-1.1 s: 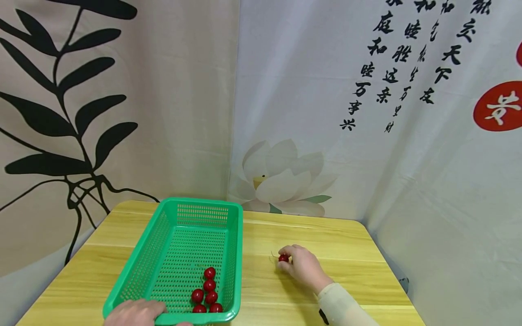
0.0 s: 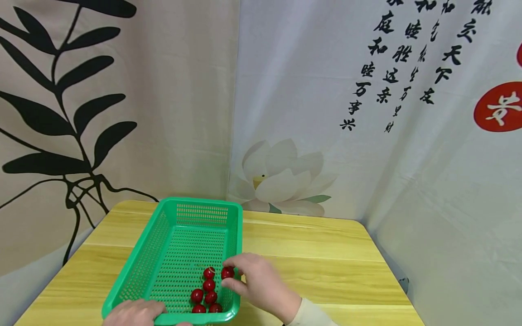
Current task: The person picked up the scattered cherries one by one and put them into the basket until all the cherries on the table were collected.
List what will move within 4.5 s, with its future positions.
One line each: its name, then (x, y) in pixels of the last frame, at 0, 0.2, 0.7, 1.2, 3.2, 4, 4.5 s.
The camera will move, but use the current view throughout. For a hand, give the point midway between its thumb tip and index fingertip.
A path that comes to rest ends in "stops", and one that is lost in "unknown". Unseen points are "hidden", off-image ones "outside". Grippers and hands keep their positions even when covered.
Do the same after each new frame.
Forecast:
red cherry: (228, 273) (217, 281) (198, 292) (193, 295) (175, 309) stops
right hand: (219, 275) (208, 283) (188, 296) (184, 300) unknown

